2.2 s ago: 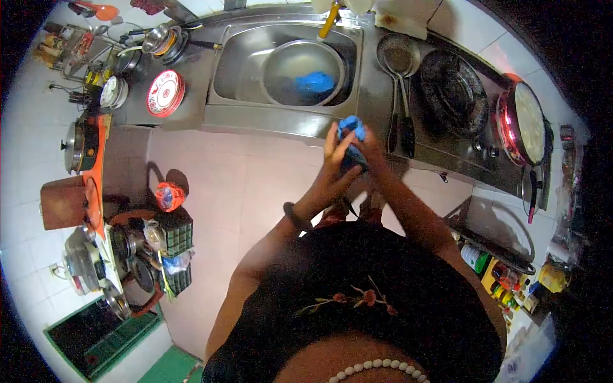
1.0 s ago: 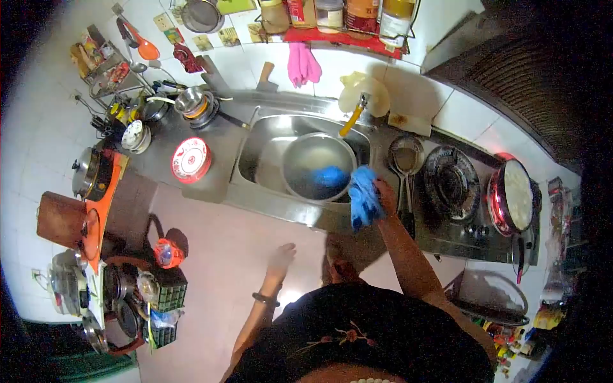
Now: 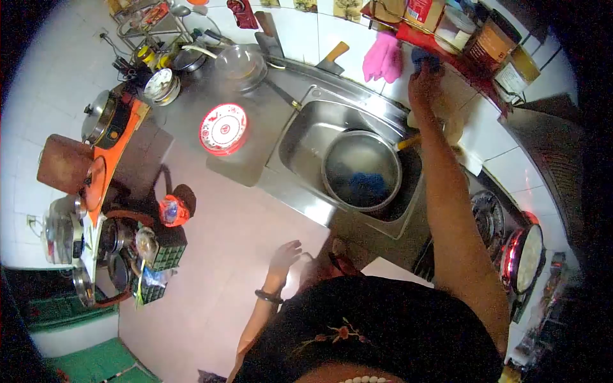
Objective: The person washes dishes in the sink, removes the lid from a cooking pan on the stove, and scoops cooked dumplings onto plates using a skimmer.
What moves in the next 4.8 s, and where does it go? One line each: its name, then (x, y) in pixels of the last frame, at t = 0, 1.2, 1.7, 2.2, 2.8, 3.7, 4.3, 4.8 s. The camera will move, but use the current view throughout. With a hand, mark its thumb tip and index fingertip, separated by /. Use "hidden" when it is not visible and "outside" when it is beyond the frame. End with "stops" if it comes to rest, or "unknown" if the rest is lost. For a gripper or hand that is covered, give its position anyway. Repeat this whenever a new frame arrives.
blue cloth: (425, 60) (426, 74) stops
left hand: (290, 253)/(294, 243) (357, 278)/(360, 267) (369, 292)/(374, 288) (362, 283)/(364, 280) (370, 298)/(373, 294) (374, 304)/(375, 298) (369, 308)/(373, 301) (362, 306)/(367, 302)
right hand: (416, 70)/(423, 57) (396, 289)/(399, 279) (470, 306)/(476, 301) (489, 288)/(494, 279) (486, 279)/(489, 271) (489, 278)/(492, 277) (493, 275)/(496, 279) (484, 301)/(484, 295)

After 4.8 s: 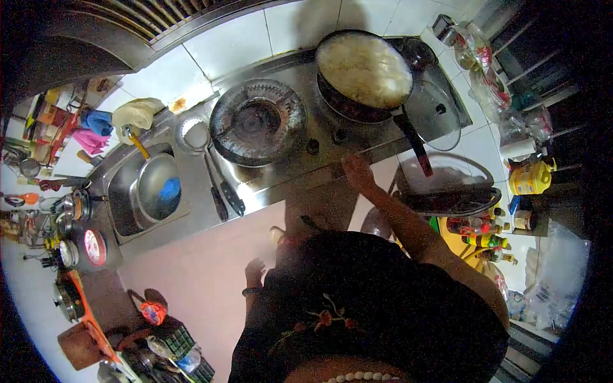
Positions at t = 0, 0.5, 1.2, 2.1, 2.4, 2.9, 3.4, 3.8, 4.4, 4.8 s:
glass pan lid: (436, 112) (436, 112) (431, 113) (376, 63) (364, 63) stops
left hand: (265, 267)/(264, 261) (264, 256)/(267, 254) (285, 246)/(288, 244) (291, 240)/(290, 235) (283, 256)/(286, 253) (279, 238)/(282, 234) (292, 249)/(291, 244) (296, 257)/(294, 252) (256, 297)/(255, 297) (239, 326)/(239, 325)
right hand: (362, 158)/(351, 155) (459, 115)/(459, 112) (435, 107)/(442, 105) (391, 48)/(398, 34) (365, 52)/(371, 36) (365, 53)/(371, 38) (381, 44)/(385, 28) (426, 57)/(425, 48) (258, 245)/(245, 232) (194, 267)/(187, 259)

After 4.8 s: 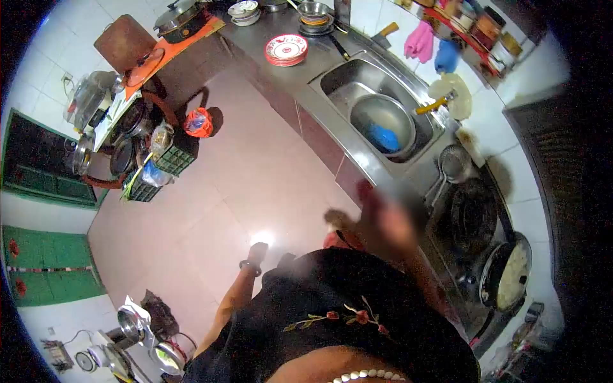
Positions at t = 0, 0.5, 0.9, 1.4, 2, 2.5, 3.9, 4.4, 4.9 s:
red-rimmed patterned plate: (285, 48) (285, 48) (285, 48) (287, 51) (319, 26) (352, 21) (403, 168) (410, 181) (418, 181)
stack of red and white plates: (286, 53) (286, 53) (286, 53) (287, 51) (322, 22) (360, 12) (403, 168) (411, 181) (418, 181)
left hand: (263, 248)/(264, 247) (276, 125)/(274, 123) (267, 53)/(263, 58) (273, 42)/(276, 47) (302, 21)/(304, 20) (336, 13)/(339, 7) (386, 156)/(392, 150) (400, 169)/(402, 164) (412, 174)/(412, 172)
right hand: (383, 217)/(385, 205) (358, 115)/(353, 118) (321, 58)/(320, 67) (298, 50)/(302, 56) (334, 28)/(342, 27) (376, 25)/(389, 11) (415, 177)/(417, 178) (421, 195)/(416, 206) (421, 229)/(422, 228)

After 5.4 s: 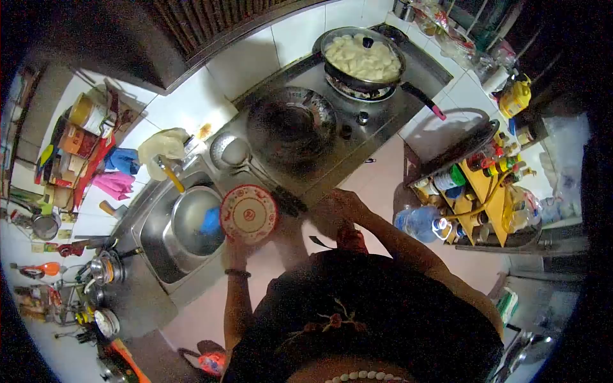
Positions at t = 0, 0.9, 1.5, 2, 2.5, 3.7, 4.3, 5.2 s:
glass pan lid: (363, 53) (360, 54) (361, 54) (363, 51) (357, 46) (177, 241) (193, 225) (195, 222)
red-rimmed patterned plate: (249, 214) (242, 223) (245, 220) (247, 216) (246, 216) (240, 227) (226, 207) (243, 215)
stack of red and white plates: (249, 214) (245, 221) (248, 218) (249, 215) (248, 215) (250, 222) (238, 200) (245, 215)
left hand: (243, 233)/(240, 226) (235, 237)/(230, 241) (231, 232)/(233, 238) (232, 231)/(232, 239) (234, 234)/(232, 236) (232, 235)/(226, 231) (236, 237)/(231, 232) (228, 229)/(221, 225)
right hand: (331, 202)/(326, 191) (374, 44)/(374, 36) (362, 42)/(366, 35) (368, 42)/(364, 36) (365, 33)/(360, 30) (166, 238)/(164, 227) (187, 232)/(184, 218) (281, 184)/(283, 176)

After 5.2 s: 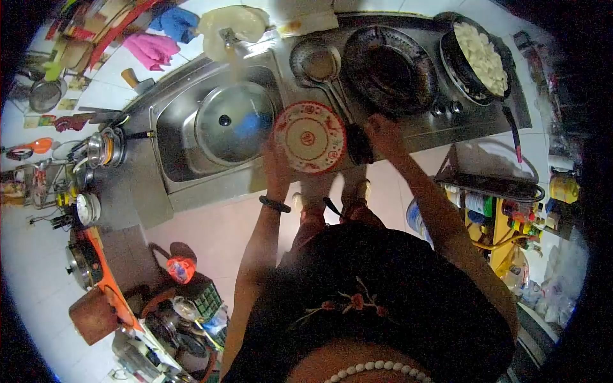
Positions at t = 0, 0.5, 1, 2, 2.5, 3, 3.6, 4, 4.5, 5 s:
red-rimmed patterned plate: (308, 138) (303, 135) (284, 155) (251, 179) (247, 175) (247, 177) (255, 160) (246, 167) (245, 168) (254, 177)
stack of red and white plates: (310, 139) (310, 137) (310, 137) (310, 137) (310, 137) (310, 137) (316, 139) (321, 138) (316, 147) (332, 141)
left hand: (283, 147)/(275, 139) (283, 156)/(271, 150) (266, 177)/(258, 169) (234, 207)/(227, 200) (227, 201)/(223, 194) (228, 201)/(222, 193) (232, 190)/(229, 180) (222, 194)/(222, 186) (221, 194)/(226, 185) (230, 201)/(230, 194)
right hand: (366, 125)/(370, 118) (365, 131)/(369, 112) (372, 122)/(360, 115) (353, 130)/(357, 117) (360, 125)/(362, 118) (348, 130)/(357, 122) (342, 145)/(343, 136) (352, 138)/(350, 130) (347, 164)/(344, 155) (355, 156)/(356, 150)

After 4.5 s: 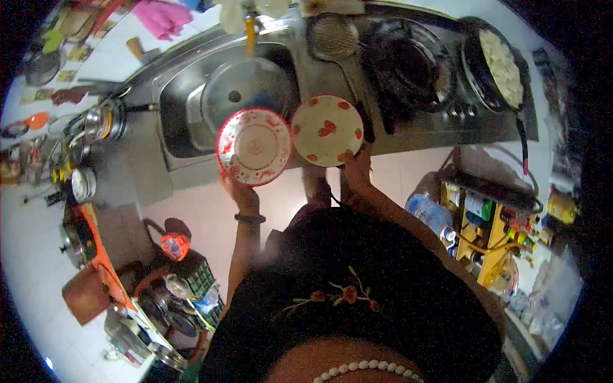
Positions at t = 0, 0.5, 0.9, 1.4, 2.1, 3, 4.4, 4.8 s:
red-rimmed patterned plate: (254, 146) (264, 156) (265, 163) (267, 169) (281, 165) (276, 158) (263, 63) (224, 99)
stack of red and white plates: (328, 130) (346, 125) (341, 115) (336, 109) (328, 112) stops
metal skimmer with black handle: (342, 65) (342, 65) (342, 65) (342, 65) (342, 62) (339, 52) (509, 90) (557, 98)
left hand: (227, 172)/(232, 163) (237, 180)/(236, 173) (239, 182)/(239, 177) (241, 188)/(239, 184) (250, 192)/(252, 180) (252, 184)/(247, 171) (245, 98)/(224, 69) (222, 139)/(201, 133)
right hand: (357, 151)/(355, 141) (368, 143)/(368, 138) (359, 136)/(362, 127) (368, 131)/(359, 134) (368, 130)/(369, 114) (371, 107)/(373, 90) (510, 168)/(516, 150) (553, 150)/(559, 138)

